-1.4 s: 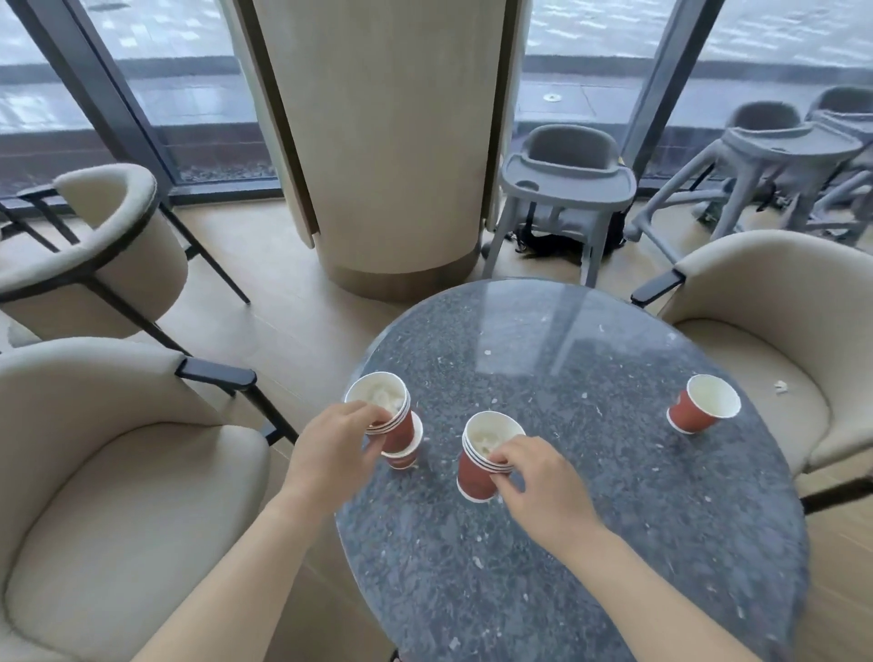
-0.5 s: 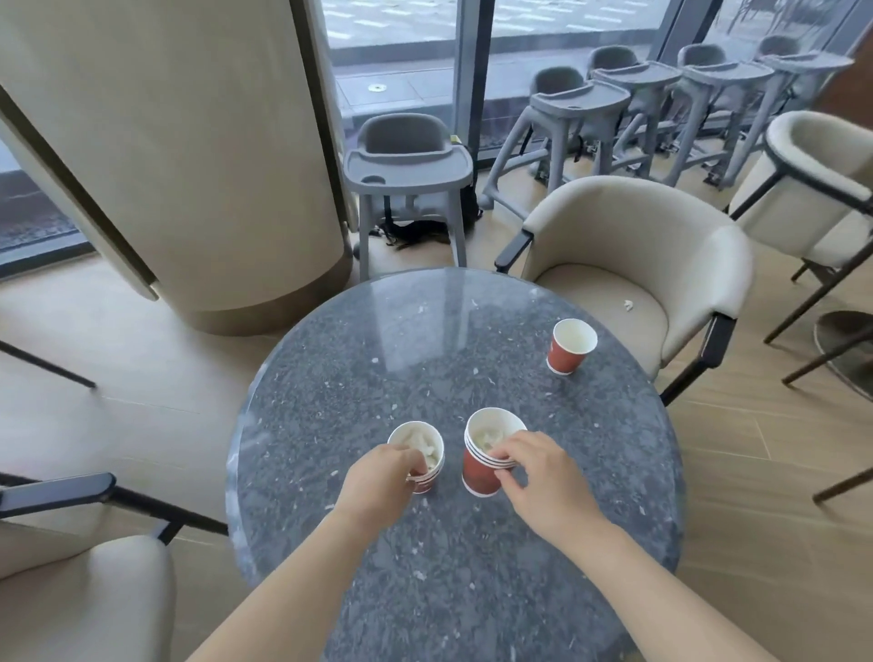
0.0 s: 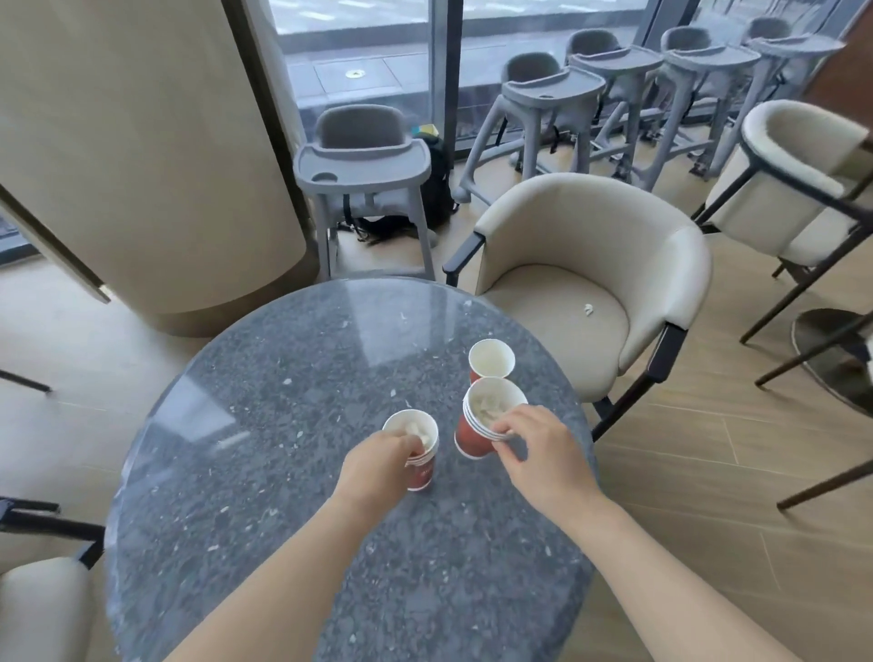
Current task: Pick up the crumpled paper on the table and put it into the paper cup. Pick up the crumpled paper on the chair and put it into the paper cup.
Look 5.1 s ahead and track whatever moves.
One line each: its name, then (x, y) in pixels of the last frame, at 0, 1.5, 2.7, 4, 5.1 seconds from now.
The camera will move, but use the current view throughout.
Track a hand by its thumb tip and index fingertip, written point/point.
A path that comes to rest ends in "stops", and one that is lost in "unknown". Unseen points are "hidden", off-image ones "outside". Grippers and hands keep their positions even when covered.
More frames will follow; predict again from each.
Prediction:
stack of red paper cups: (413, 445) (428, 406) stops
small crumpled paper wad: (588, 310) (588, 310) (588, 310) (586, 311) (619, 225)
left hand: (410, 462)/(418, 453) (517, 488)/(514, 461) (707, 312)/(699, 301) (562, 322)/(560, 313) (620, 222)/(614, 225)
right hand: (497, 444)/(494, 437) (552, 447)/(536, 433) (726, 306)/(715, 304) (584, 312)/(581, 306) (620, 228)/(610, 216)

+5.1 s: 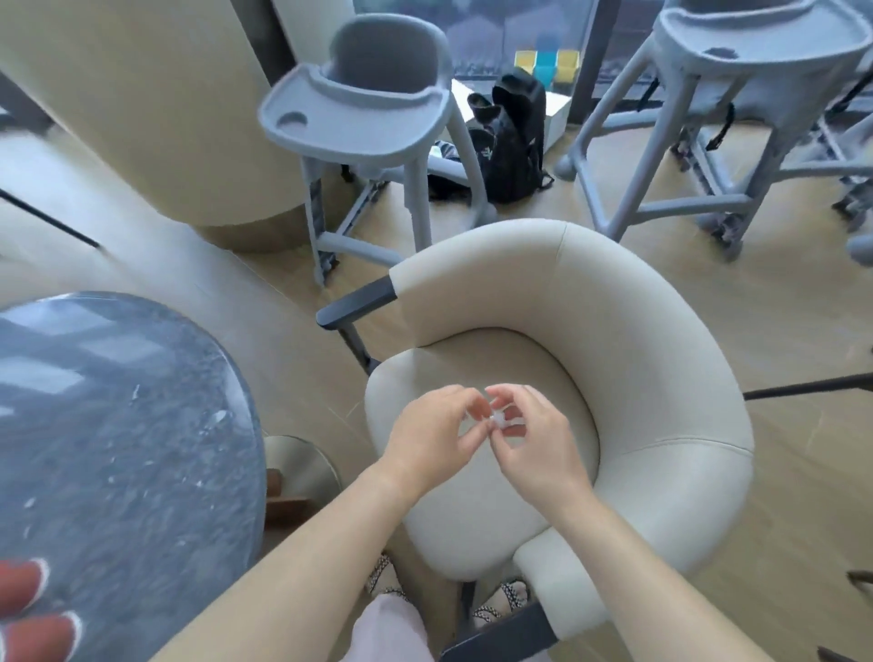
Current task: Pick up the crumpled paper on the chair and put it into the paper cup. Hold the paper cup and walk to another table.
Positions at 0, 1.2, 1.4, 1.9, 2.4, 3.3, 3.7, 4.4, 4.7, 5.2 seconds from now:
stack of red paper cups: (16, 587) (16, 587) (16, 587) (16, 587) outside (28, 576) (22, 587) (205, 620) outside outside
stack of red paper cups: (37, 639) (37, 639) (37, 639) (37, 639) (20, 644) (112, 587) (103, 582) (299, 626) outside outside
small crumpled paper wad: (496, 419) outside outside hidden hidden hidden hidden hidden hidden hidden
left hand: (494, 417)/(488, 414) outside outside outside outside outside outside outside outside outside
right hand: (497, 426)/(484, 396) outside outside outside outside outside/(20, 656) outside outside outside outside

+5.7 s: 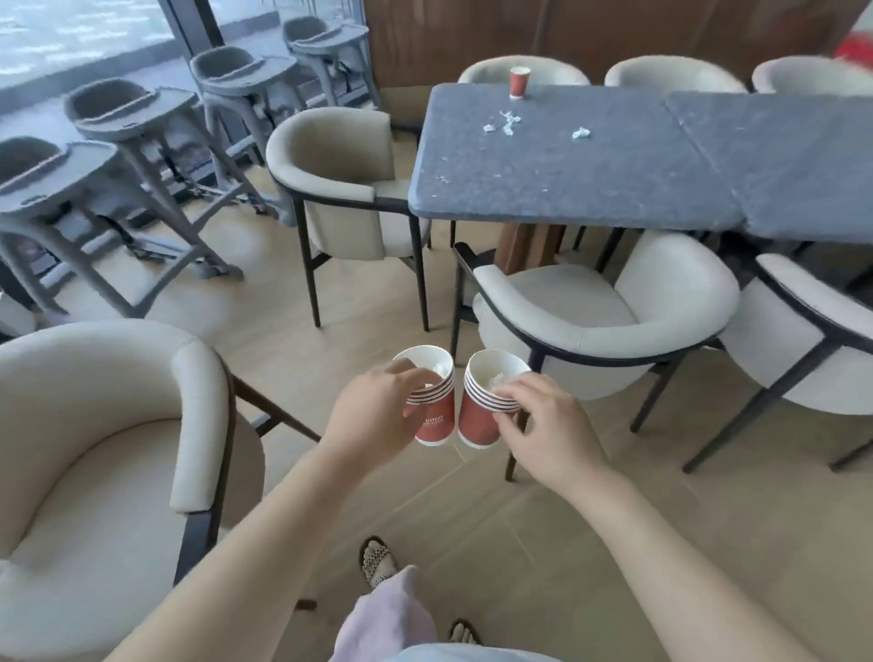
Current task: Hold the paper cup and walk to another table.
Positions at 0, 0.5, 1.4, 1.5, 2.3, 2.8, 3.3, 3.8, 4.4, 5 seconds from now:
stack of red paper cups: (427, 392) (345, 263) (281, 142) (272, 129) (152, 99) (165, 64) (214, 24) (261, 8) outside (394, 1)
stack of red paper cups: (491, 396) (393, 270) (313, 143) (303, 129) (181, 90) (186, 63) (232, 27) (273, 11) (320, 2) (399, 7)
left hand: (420, 402)/(439, 376) (347, 276)/(362, 261) (278, 154)/(291, 144) (270, 142)/(281, 131) (151, 110)/(157, 101) (163, 71)/(172, 66) (212, 28)/(222, 25) (258, 12)/(266, 8) outside (389, 1)/(397, 1)
right hand: (502, 414)/(490, 395) (400, 284)/(388, 271) (320, 157)/(310, 146) (311, 142)/(301, 133) (192, 101)/(181, 93) (192, 71)/(187, 65) (235, 35)/(233, 29) (276, 17)/(275, 12) (320, 7)/(320, 3) (396, 11)/(398, 8)

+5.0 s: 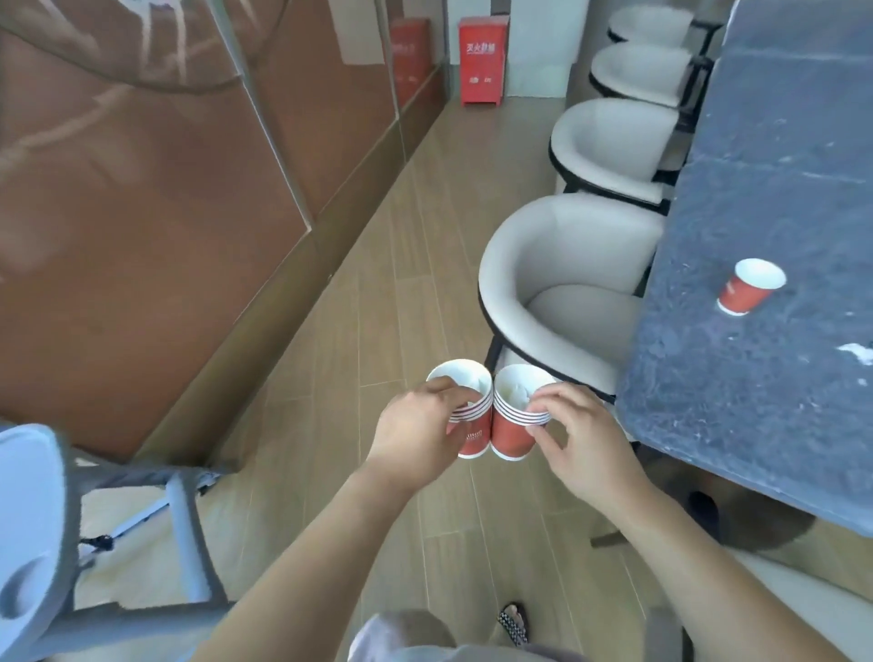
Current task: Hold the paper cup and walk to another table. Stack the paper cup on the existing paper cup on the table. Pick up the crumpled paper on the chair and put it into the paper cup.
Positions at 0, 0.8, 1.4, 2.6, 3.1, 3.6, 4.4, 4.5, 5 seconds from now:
stack of red paper cups: (464, 405) (641, 287) (800, 338) (790, 333) stops
stack of red paper cups: (520, 408) (679, 334) (838, 389) stops
left hand: (457, 420)/(479, 398) (626, 299)/(641, 295) (784, 348)/(798, 347) (717, 266)/(721, 268) (742, 255)/(749, 254) outside outside outside outside
right hand: (533, 427)/(530, 415) (672, 347)/(679, 329) (836, 394)/(845, 389) (746, 308)/(755, 296) (762, 332)/(774, 321) outside outside outside outside

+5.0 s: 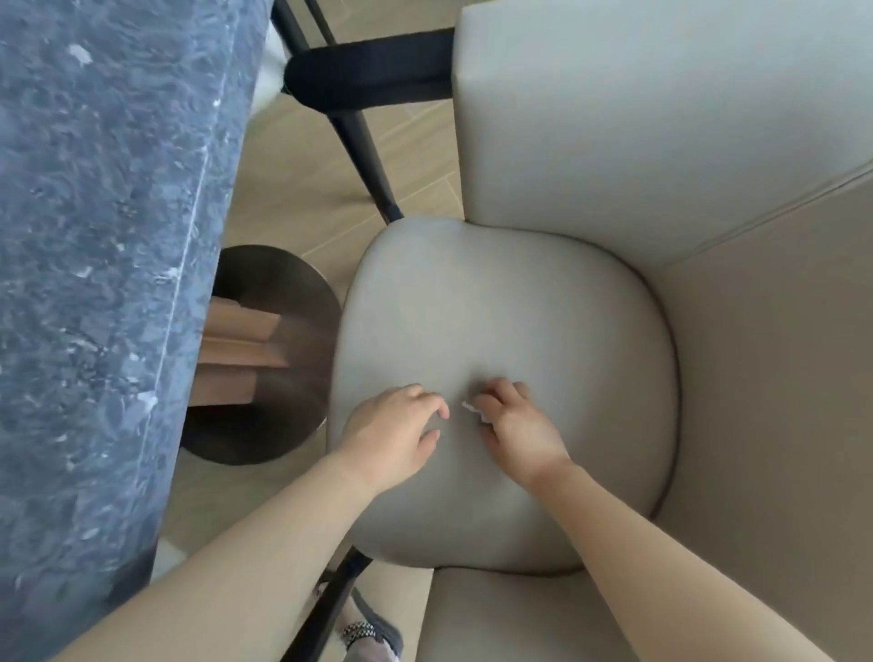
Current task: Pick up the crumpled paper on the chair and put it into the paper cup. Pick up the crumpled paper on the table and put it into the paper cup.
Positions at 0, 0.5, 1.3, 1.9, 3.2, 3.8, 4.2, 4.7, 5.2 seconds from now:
small twisted paper scrap: (476, 411) (402, 413) hidden outside hidden hidden hidden hidden hidden
left hand: (439, 425)/(448, 410) (370, 435)/(372, 393) unknown
right hand: (487, 418)/(475, 404) (424, 425)/(402, 407) unknown

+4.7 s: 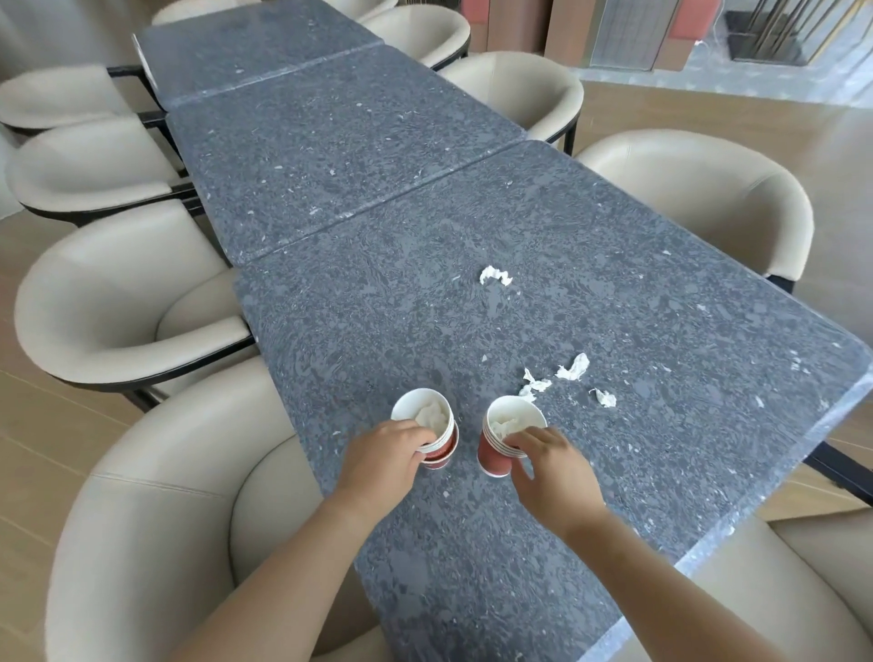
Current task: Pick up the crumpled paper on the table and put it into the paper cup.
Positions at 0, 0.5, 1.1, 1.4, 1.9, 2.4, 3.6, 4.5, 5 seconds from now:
stack of red paper cups: (426, 423) (479, 418) (477, 407) stops
stack of red paper cups: (510, 433) (538, 424) (540, 417) stops
curved crumpled paper: (495, 276) (495, 276) (495, 276) (495, 276) (495, 276) (495, 276) (503, 283) (523, 353) (524, 350)
crumpled paper strip: (573, 367) (573, 367) (573, 367) (573, 367) (562, 375) (545, 377) (530, 340) (540, 362) (556, 354)
ragged crumpled paper: (533, 385) (533, 385) (533, 385) (533, 385) (533, 385) (533, 385) (522, 337) (538, 357) (554, 348)
left hand: (418, 445)/(434, 439) (476, 443)/(490, 435) (511, 375)/(508, 361) (486, 350)/(486, 350) (498, 350)/(500, 347) (476, 379)/(484, 344) (502, 298)/(512, 284) (521, 357)/(533, 340) (524, 352)/(534, 336)
right hand: (515, 460)/(505, 446) (549, 451)/(531, 444) (581, 385)/(575, 372) (584, 394)/(574, 377) (561, 372)/(552, 355) (541, 375)/(531, 364) (524, 344)/(525, 321) (535, 367)/(535, 343) (549, 355)/(545, 335)

